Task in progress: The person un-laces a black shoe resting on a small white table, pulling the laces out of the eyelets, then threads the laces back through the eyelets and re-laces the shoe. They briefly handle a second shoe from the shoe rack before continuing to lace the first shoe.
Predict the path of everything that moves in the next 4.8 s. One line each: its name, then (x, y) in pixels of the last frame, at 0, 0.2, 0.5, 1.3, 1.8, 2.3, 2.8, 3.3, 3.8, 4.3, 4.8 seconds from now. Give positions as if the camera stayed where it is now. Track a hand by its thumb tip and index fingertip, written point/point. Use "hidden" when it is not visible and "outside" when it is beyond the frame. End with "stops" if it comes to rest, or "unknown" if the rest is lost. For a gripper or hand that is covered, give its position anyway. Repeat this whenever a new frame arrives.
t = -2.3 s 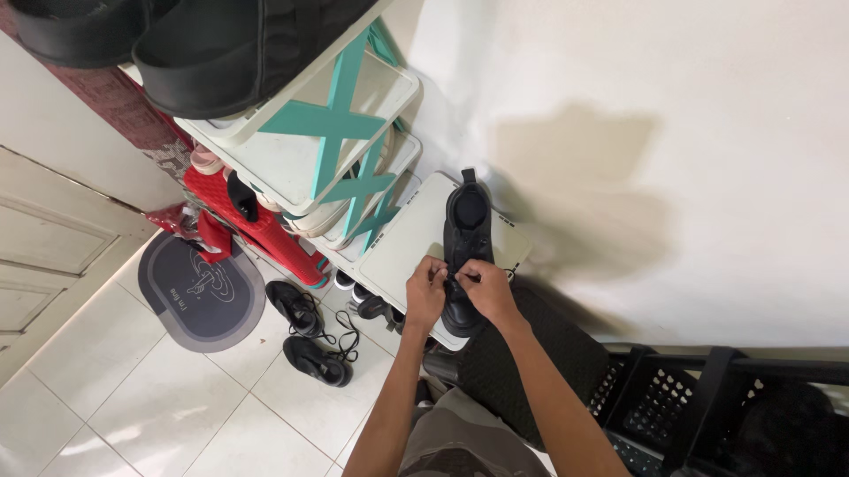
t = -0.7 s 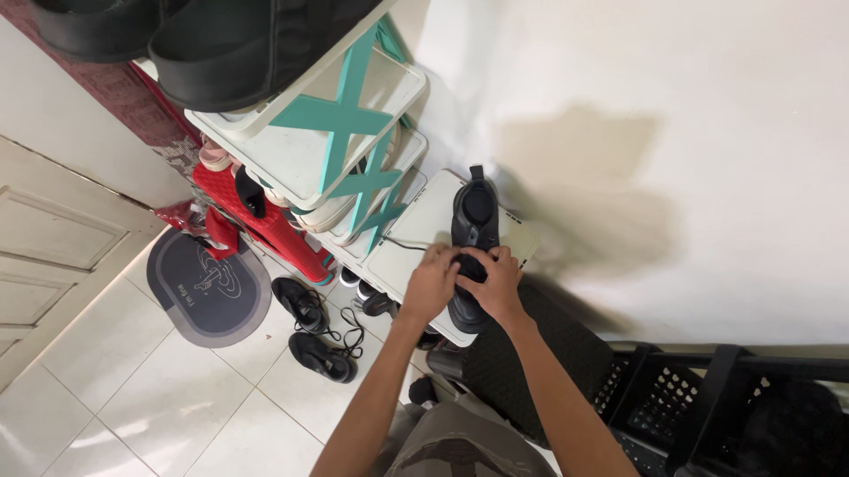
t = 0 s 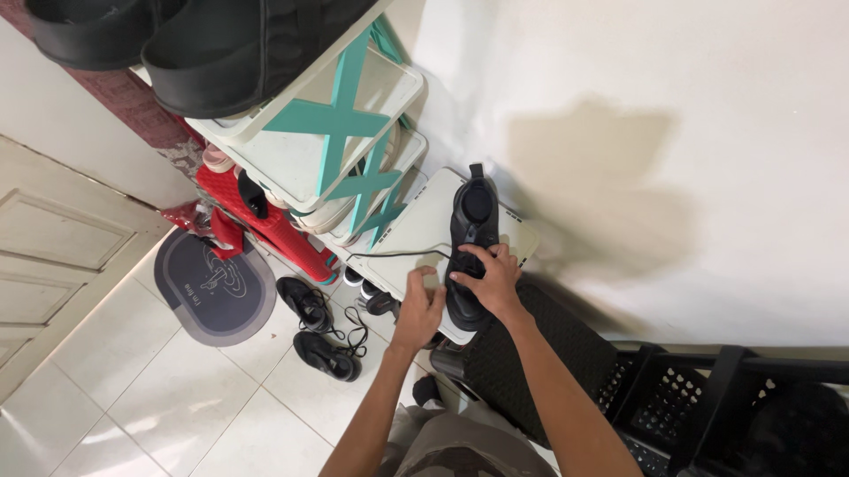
black shoelace: (443, 262) (444, 271) (461, 269) (500, 270) (476, 262) (479, 272) (476, 255) (468, 252) (470, 259) stops
left hand: (442, 287)/(433, 268) (423, 304)/(419, 291) (426, 291)/(433, 293) (513, 292)/(511, 280) (489, 279)/(487, 260) (490, 289)/(486, 279) (479, 249)/(475, 244) (473, 254)/(473, 247) (471, 253)/(469, 251) (470, 265)/(470, 260) (474, 263)/(469, 262)
right hand: (451, 279)/(461, 252) (461, 274)/(466, 253) (500, 264)/(496, 261) (521, 283)/(515, 302) (496, 294)/(487, 302) (488, 278)/(488, 304) (494, 253)/(504, 259) (478, 243)/(499, 253) (481, 261)/(492, 254) (486, 261)/(482, 249) (486, 261)/(489, 260)

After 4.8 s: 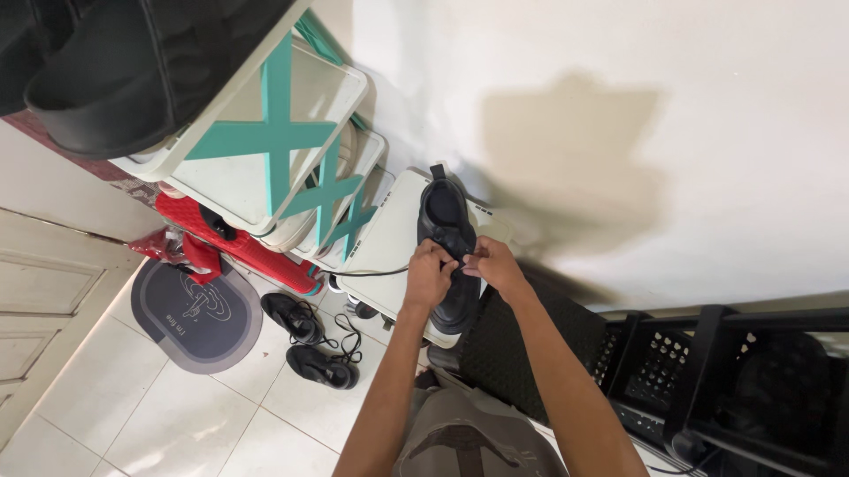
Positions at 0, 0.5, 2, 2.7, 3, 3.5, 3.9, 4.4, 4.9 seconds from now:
black sneaker: (448, 253) (449, 253) (451, 249) (451, 249) (451, 249) (451, 249) (451, 249) (451, 249) (469, 244)
black shoelace: (454, 266) (455, 265) (451, 268) (449, 261) (448, 261) (430, 261) (442, 271) (463, 275) (471, 257)
left hand: (455, 264)/(450, 264) (452, 265)/(452, 254) (433, 276)/(433, 268) (421, 248)/(416, 253) (412, 254)/(415, 253) (432, 268)/(447, 252) (447, 300)/(451, 292) (475, 287)/(467, 279) (463, 257)/(451, 249)
right hand: (468, 259)/(471, 258) (466, 260)/(468, 254) (471, 265)/(473, 255) (472, 258)/(481, 258) (487, 256)/(489, 256) (466, 241)/(451, 229) (469, 253)/(469, 228) (481, 279)/(471, 269) (498, 247)/(489, 247)

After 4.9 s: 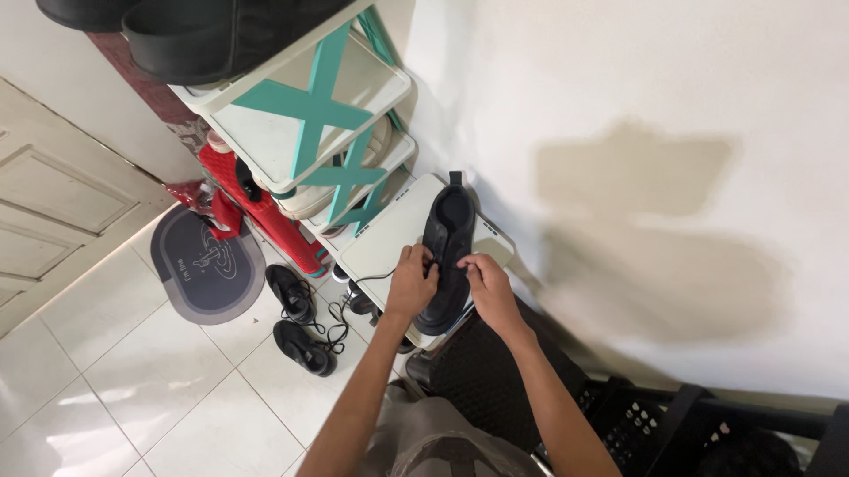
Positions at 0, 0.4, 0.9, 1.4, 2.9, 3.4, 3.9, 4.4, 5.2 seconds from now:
black shoelace: (443, 270) (446, 270) (436, 273) (433, 269) (432, 275) (415, 272) (416, 265) (428, 271) (404, 261)
left hand: (437, 269)/(429, 259) (443, 279)/(427, 264) (422, 267)/(423, 260) (426, 266)/(426, 260) (422, 266)/(421, 265) (392, 263)/(391, 260) (404, 267)/(409, 259) (430, 271)/(433, 262) (372, 242)/(368, 232)
right hand: (470, 268)/(462, 266) (459, 257)/(461, 250) (444, 266)/(443, 260) (438, 268)/(437, 263) (435, 272)/(448, 253) (436, 272)/(454, 257) (438, 274)/(454, 256) (436, 274)/(448, 257) (449, 269)/(447, 256)

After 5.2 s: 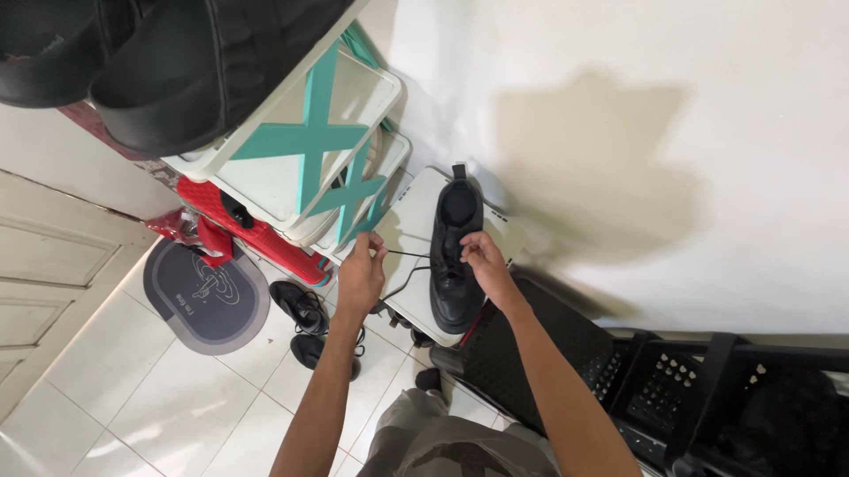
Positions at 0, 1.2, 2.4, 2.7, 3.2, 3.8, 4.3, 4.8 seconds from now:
black sneaker: (456, 253) (480, 261) (480, 261) (480, 261) (480, 261) (475, 260) stops
black shoelace: (424, 261) (468, 270) (470, 269) (469, 269) (475, 267) stops
left hand: (386, 250)/(380, 240) (476, 283)/(472, 277) (475, 278)/(484, 261) (460, 271)/(463, 263) (473, 266)/(477, 250) (470, 267)/(471, 261) (473, 255)/(474, 252) (466, 260)/(469, 257)
right hand: (468, 256)/(463, 244) (496, 266)/(483, 279) (483, 272)/(476, 279) (491, 269)/(480, 279) (497, 256)/(488, 269) (479, 242)/(490, 252) (484, 245)/(481, 252) (487, 249)/(485, 259)

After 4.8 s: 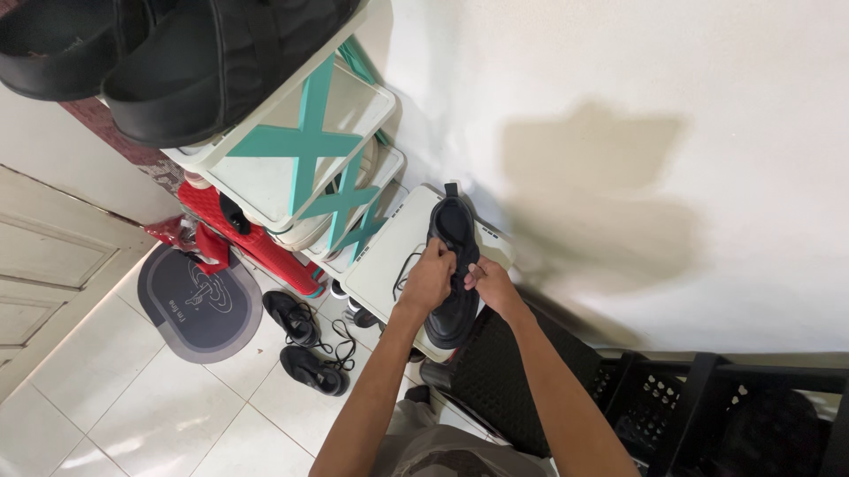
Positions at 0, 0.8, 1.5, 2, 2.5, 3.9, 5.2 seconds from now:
black sneaker: (452, 270) (446, 264) (438, 255) (456, 264) stops
black shoelace: (455, 277) (453, 271) (447, 260) (451, 269) (453, 272) (457, 278) (487, 296)
left hand: (447, 272)/(449, 270) (451, 269)/(455, 255) (444, 298)/(435, 279) (434, 267)/(432, 254) (432, 267)/(418, 268) (503, 338)/(503, 326) (498, 332)/(488, 319)
right hand: (470, 265)/(469, 275) (461, 276)/(463, 271) (552, 301)/(554, 301) (474, 265)/(485, 255) (483, 268)/(492, 273) (510, 276)/(505, 265) (525, 318)/(513, 310)

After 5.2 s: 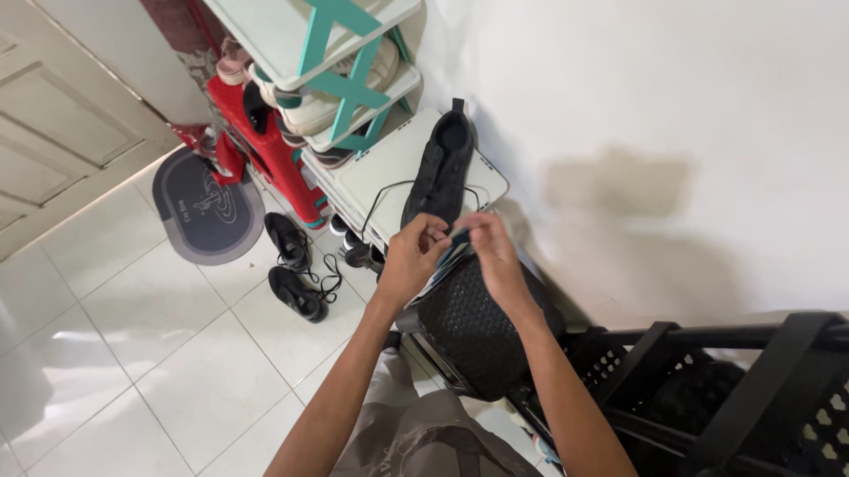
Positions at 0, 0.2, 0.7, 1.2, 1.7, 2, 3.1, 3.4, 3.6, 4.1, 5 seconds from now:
black sneaker: (439, 179) (439, 179) (427, 191) (427, 191) (426, 194) (430, 193) (426, 185) (424, 185) (428, 187) (421, 185) (421, 185)
black shoelace: (447, 205) (436, 200) (427, 197) (420, 190) (422, 196) (423, 193) (410, 181) (409, 189) (397, 166) (396, 175) (402, 196)
left hand: (448, 242)/(443, 230) (421, 205)/(428, 193) (428, 190)/(420, 175) (414, 193)/(413, 172) (416, 195)/(419, 179) (412, 193)/(425, 181) (414, 189)/(417, 177) (399, 177)/(405, 172) (363, 134)/(363, 125) (391, 194)/(388, 171) (399, 202)/(401, 202)
right hand: (475, 231)/(467, 226) (463, 214)/(460, 229) (456, 189)/(448, 198) (426, 184)/(430, 180) (422, 194)/(427, 192) (424, 190)/(429, 189) (420, 199)/(430, 169) (421, 200)/(430, 171) (423, 200)/(433, 172) (457, 197)/(461, 184) (394, 229)/(403, 218)

